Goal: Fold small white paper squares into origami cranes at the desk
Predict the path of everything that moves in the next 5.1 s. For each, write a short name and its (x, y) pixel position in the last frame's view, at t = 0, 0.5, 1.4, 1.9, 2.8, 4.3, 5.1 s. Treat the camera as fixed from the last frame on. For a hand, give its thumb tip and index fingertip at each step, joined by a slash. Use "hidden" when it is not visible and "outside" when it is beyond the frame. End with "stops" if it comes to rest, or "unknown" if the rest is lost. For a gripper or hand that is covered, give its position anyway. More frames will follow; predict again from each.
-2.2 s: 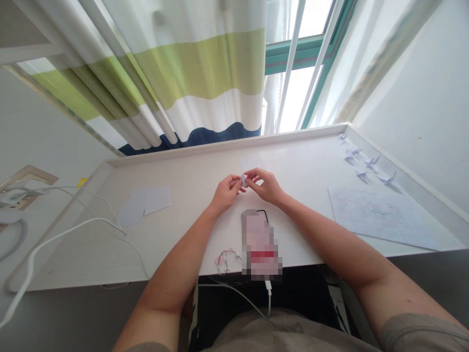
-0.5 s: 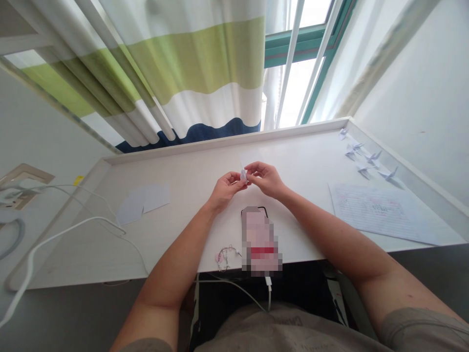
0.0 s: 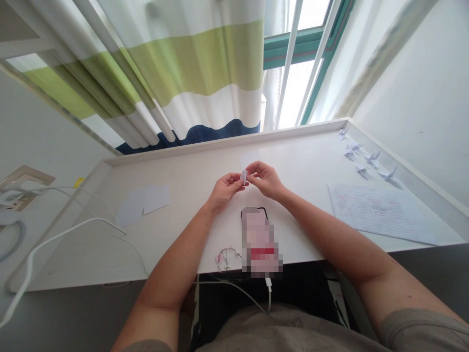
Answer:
right hand: (242, 177)/(246, 173) (244, 178)/(245, 176) (246, 179)/(248, 180) (247, 179)/(248, 180) (244, 181)/(246, 183) (243, 177)/(247, 179) (244, 176)/(244, 179)

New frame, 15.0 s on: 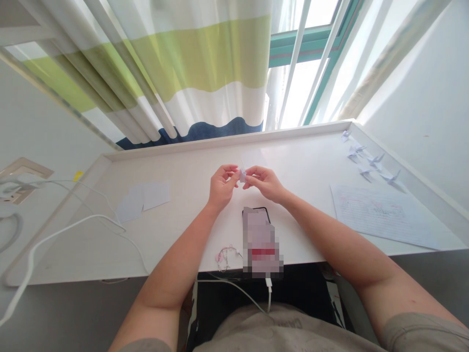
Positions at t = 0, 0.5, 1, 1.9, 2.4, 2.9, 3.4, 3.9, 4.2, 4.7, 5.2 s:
left hand: (243, 172)/(238, 170) (249, 176)/(245, 172) (250, 176)/(247, 173) (249, 175)/(244, 170) (246, 174)/(243, 169) (247, 174)/(243, 171) (245, 172)/(241, 173) (247, 172)/(246, 171) (249, 174)/(249, 175) (246, 172)/(249, 175) (240, 169)/(244, 172)
right hand: (244, 176)/(244, 178) (244, 174)/(244, 174) (247, 173)/(244, 166) (248, 175)/(244, 177) (249, 178)/(245, 180) (243, 175)/(248, 176) (241, 177)/(245, 176) (244, 176)/(244, 165) (249, 171)/(246, 169) (247, 177)/(243, 181) (245, 182)/(239, 187)

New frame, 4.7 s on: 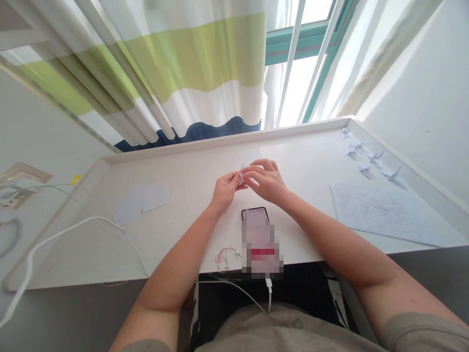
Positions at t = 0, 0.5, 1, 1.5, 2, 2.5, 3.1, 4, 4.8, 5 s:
right hand: (245, 177)/(241, 181) (244, 182)/(238, 187) (243, 174)/(244, 171) (241, 174)/(244, 176) (242, 178)/(245, 176) (242, 177)/(244, 180) (243, 175)/(243, 178) (243, 175)/(242, 174) stops

